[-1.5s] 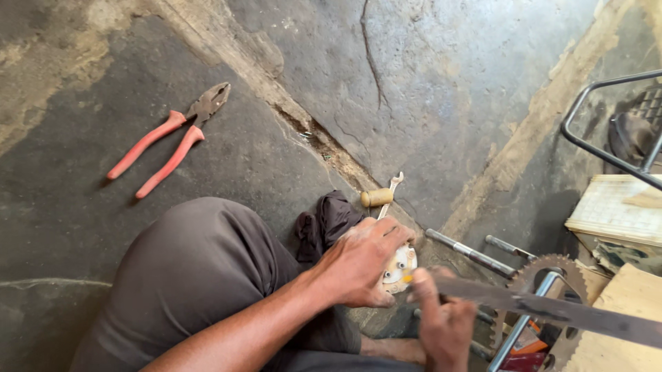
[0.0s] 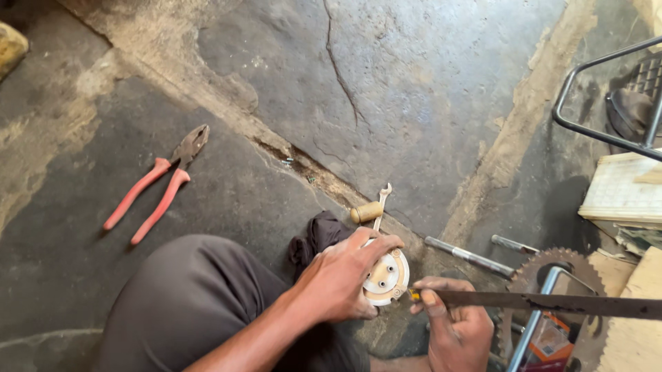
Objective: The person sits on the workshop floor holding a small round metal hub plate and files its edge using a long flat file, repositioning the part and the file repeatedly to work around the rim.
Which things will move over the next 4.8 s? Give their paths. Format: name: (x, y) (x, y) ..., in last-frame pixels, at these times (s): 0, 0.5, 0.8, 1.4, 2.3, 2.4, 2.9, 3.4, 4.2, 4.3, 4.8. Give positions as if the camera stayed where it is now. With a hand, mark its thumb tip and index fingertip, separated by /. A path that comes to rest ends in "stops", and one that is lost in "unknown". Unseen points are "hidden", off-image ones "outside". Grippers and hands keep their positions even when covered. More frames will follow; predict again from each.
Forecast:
long flat serrated file blade: (543, 303) (528, 276) (527, 293) (524, 300) (524, 328) (527, 324) (529, 328) (531, 320) (523, 312) (517, 303) (517, 294)
left hand: (374, 315)/(397, 243) (379, 310)/(391, 242) (389, 310)/(384, 238) (389, 315)/(391, 246) (387, 312)/(388, 248) (389, 312)/(386, 245) (387, 313)/(386, 245) (391, 313)/(390, 247) (383, 308)/(371, 225) (383, 305)/(373, 229) (375, 330)/(381, 254)
right hand: (429, 294)/(431, 287) (416, 282)/(412, 290) (406, 285)/(403, 297) (413, 283)/(411, 293) (410, 289)/(412, 296) (409, 290)/(410, 298) (407, 290)/(407, 298) (413, 289)/(411, 295) (443, 293)/(437, 292) (440, 289)/(434, 290) (422, 286)/(415, 288)

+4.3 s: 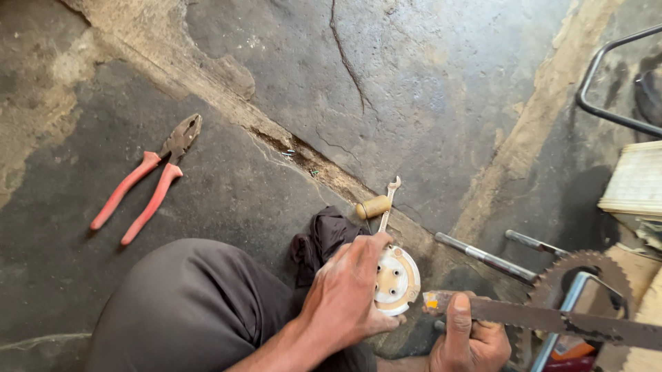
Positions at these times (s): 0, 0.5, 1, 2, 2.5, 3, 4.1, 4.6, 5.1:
round white hub plate: (388, 281) (389, 302) (372, 352) (393, 304) (392, 302) (402, 314) (393, 332) (398, 336) (403, 337)
long flat serrated file blade: (550, 321) (550, 310) (565, 344) (574, 349) (547, 343) outside outside outside outside
left hand: (397, 320)/(386, 236) (388, 348)/(396, 264) (370, 362)/(400, 318) (404, 336)/(390, 263) (405, 332)/(387, 261) (415, 332)/(393, 273) (398, 341)/(391, 285) (405, 343)/(393, 287) (408, 344)/(398, 289)
right hand: (461, 301)/(453, 300) (440, 297)/(432, 298) (405, 348)/(410, 341) (424, 319)/(432, 307) (426, 310)/(436, 302) (423, 315)/(436, 314) (410, 344)/(406, 360) (418, 340)/(415, 353) (417, 347)/(414, 360)

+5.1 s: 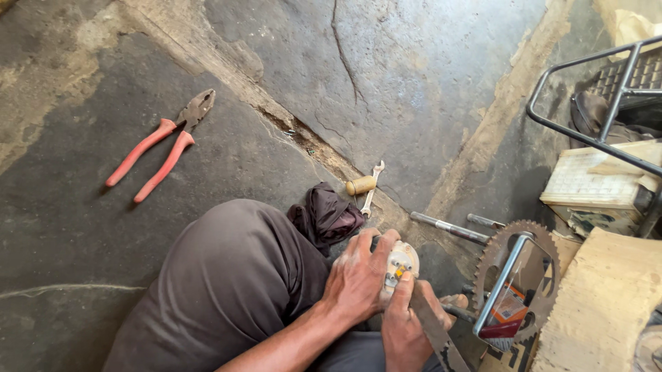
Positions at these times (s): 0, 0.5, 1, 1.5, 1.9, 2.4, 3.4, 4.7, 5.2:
round white hub plate: (396, 271) (393, 268) (396, 270) (398, 276) (397, 273) (396, 274) (397, 277) (387, 236) (385, 233)
long flat serrated file blade: (437, 333) (432, 337) (448, 329) (452, 332) (447, 332) (445, 341) (444, 343) (435, 293) (447, 286)
left hand: (400, 277)/(394, 231) (399, 281)/(389, 230) (401, 280)/(397, 231) (402, 293)/(402, 237) (402, 287)/(399, 235) (401, 292)/(400, 239) (401, 290)/(400, 241) (388, 266)/(377, 206) (389, 261)/(378, 200)
right hand: (408, 276)/(404, 291) (404, 283)/(397, 302) (408, 277)/(410, 286) (413, 277)/(418, 282) (412, 272)/(417, 278) (409, 278)/(413, 282) (411, 277)/(414, 283) (414, 277)/(422, 265) (397, 258)/(411, 253)

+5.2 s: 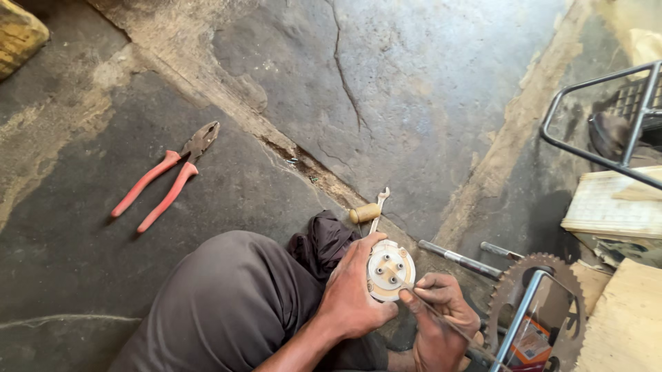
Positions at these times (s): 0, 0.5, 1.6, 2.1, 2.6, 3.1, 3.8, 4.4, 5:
round white hub plate: (388, 271) (384, 269) (387, 275) (395, 286) (395, 281) (396, 283) (406, 308) (401, 294) (403, 301)
long flat serrated file blade: (460, 333) (461, 332) (468, 346) (457, 361) (462, 357) outside outside (490, 361) (509, 370)
left hand: (393, 303)/(380, 234) (389, 297)/(379, 234) (386, 302)/(387, 240) (393, 316)/(398, 251) (394, 315)/(393, 247) (405, 316)/(394, 246) (402, 344)/(414, 274) (397, 327)/(409, 261) (394, 335)/(412, 270)
right hand: (403, 297)/(418, 293) (406, 299)/(422, 295) (416, 308)/(429, 305) (418, 309)/(425, 300) (428, 319)/(431, 305) (413, 322)/(424, 306) (428, 309)/(432, 304) (423, 297)/(434, 294) (418, 312)/(426, 303)

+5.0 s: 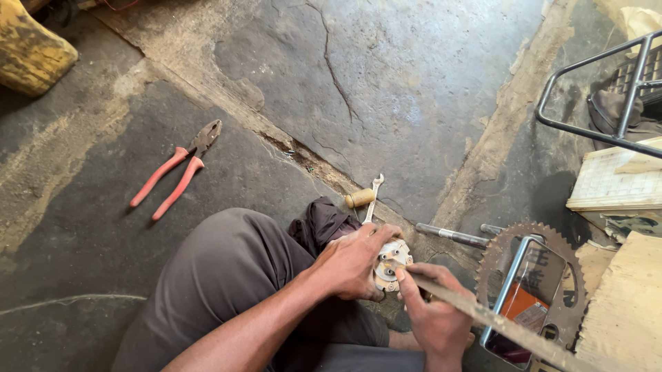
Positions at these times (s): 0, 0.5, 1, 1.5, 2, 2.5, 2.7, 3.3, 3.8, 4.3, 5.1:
round white hub plate: (389, 263) (388, 269) (385, 261) (387, 257) (386, 259) (387, 257) (387, 261) (387, 251) (383, 240) stops
long flat serrated file blade: (491, 319) (520, 296) (474, 301) (478, 256) (472, 271) (474, 266) (467, 256) (569, 283) (494, 277) (485, 262) (469, 277)
left hand: (381, 295)/(397, 235) (376, 298)/(401, 238) (370, 294)/(395, 232) (370, 287)/(398, 231) (370, 291)/(400, 233) (371, 289)/(399, 231) (372, 293)/(401, 236) (370, 284)/(400, 228) (366, 270)/(393, 197) (370, 270)/(387, 212) (381, 267)/(383, 196)
right hand: (403, 272)/(411, 264) (406, 269)/(412, 263) (413, 262)/(402, 253) (416, 254)/(407, 247) (407, 257)/(401, 251) (407, 255)/(402, 249) (402, 259)/(397, 251) (428, 256)/(423, 250) (437, 258)/(434, 250) (412, 247)/(413, 242) (402, 243)/(408, 235)

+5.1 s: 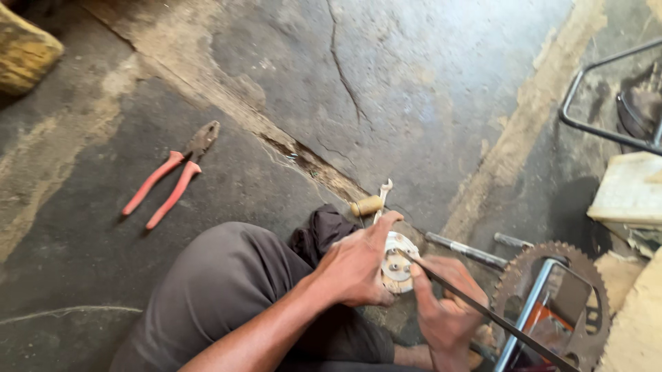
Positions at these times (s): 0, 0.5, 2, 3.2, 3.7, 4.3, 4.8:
round white hub plate: (396, 263) (400, 264) (399, 275) (399, 272) (396, 264) (382, 255) (380, 262)
long flat serrated file blade: (491, 315) (507, 312) (547, 322) (499, 340) (482, 324) (472, 336) (475, 345)
left hand: (391, 296)/(395, 215) (395, 298)/(401, 207) (392, 307)/(405, 215) (396, 304)/(404, 218) (393, 297)/(397, 220) (390, 287)/(379, 217) (382, 294)/(386, 228)
right hand: (414, 269)/(422, 261) (424, 265)/(429, 260) (423, 276)/(423, 279) (423, 286)/(425, 288) (442, 294)/(443, 274) (425, 281)/(428, 264) (410, 290)/(416, 284)

